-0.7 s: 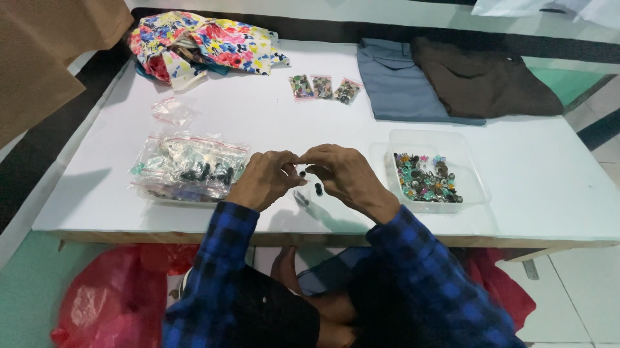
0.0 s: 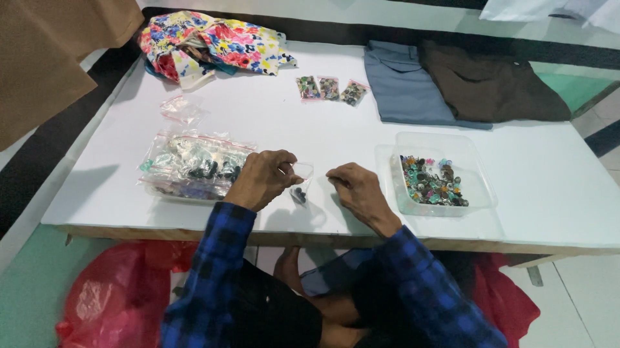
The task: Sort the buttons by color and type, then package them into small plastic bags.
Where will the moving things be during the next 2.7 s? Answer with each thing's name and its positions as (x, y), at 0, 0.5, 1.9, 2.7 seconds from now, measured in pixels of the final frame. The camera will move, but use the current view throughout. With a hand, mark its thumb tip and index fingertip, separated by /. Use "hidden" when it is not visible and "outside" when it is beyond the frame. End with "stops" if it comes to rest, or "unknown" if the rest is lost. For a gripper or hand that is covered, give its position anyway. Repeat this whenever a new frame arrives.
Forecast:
small clear zip bag with dark buttons: (300, 186) (308, 187) (326, 167) (326, 172)
left hand: (297, 181)/(296, 163) (308, 179)/(304, 162) (323, 172)/(306, 144) (320, 175)/(318, 168)
right hand: (333, 178)/(326, 173) (315, 169)/(308, 150) (339, 148)/(337, 146) (338, 152)/(336, 150)

